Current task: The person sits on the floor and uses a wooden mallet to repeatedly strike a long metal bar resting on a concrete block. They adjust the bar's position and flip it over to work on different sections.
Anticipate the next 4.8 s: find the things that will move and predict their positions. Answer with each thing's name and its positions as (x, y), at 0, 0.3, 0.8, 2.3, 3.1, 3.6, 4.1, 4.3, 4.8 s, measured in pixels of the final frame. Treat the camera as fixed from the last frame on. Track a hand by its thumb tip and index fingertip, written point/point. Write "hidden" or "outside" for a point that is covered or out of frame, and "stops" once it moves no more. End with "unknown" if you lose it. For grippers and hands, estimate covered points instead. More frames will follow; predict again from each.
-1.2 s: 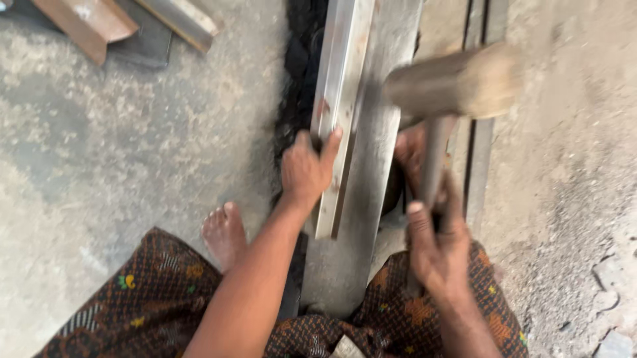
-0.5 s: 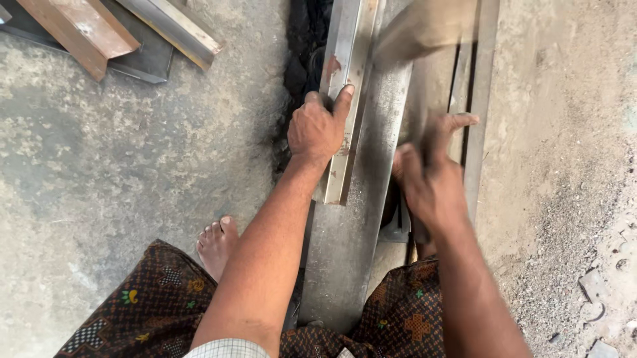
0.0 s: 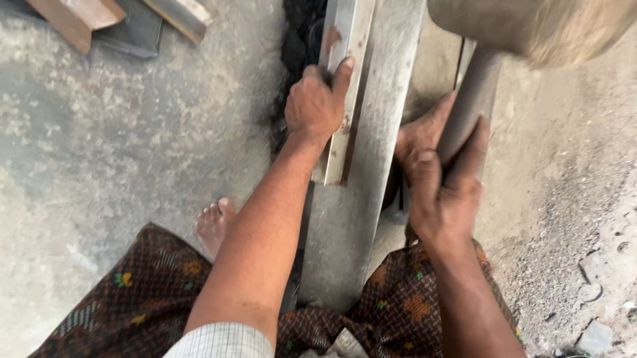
wooden mallet: (488, 60) (477, 81) (473, 102) (439, 185) (459, 137) (420, 160) (401, 186) (422, 196) (449, 206)
long folded silver metal strip with rust spots: (346, 60) (345, 62) (341, 71) (339, 101) (336, 102) (341, 101) (341, 109) stops
left hand: (352, 65)/(325, 86) (349, 64)/(323, 83) (346, 64)/(319, 81) (341, 62)/(314, 80) (338, 62)/(314, 80) (339, 72)/(318, 78) (339, 67)/(319, 76) (342, 69)/(325, 81) (338, 65)/(321, 73)
right hand: (426, 147)/(475, 105) (421, 161)/(468, 123) (420, 189)/(457, 156) (405, 243)/(433, 215) (410, 218)/(440, 188) (404, 239)/(430, 206) (399, 252)/(427, 221) (398, 254)/(416, 231) (401, 271)/(427, 239)

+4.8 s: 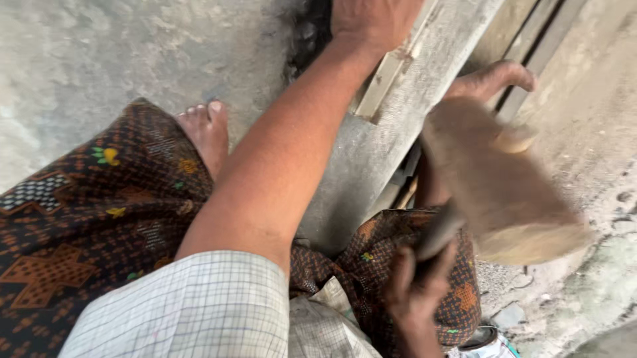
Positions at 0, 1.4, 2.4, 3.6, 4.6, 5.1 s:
wooden mallet: (478, 199) (539, 127) (602, 131) (565, 114) stops
long folded silver metal strip with rust spots: (400, 48) outside outside outside outside outside
left hand: outside (434, 53)/outside outside unknown
right hand: (402, 246)/(439, 223) (468, 190)/(501, 173) (528, 183)/(557, 175) (550, 129)/(581, 126) (522, 178)/(557, 171) outside

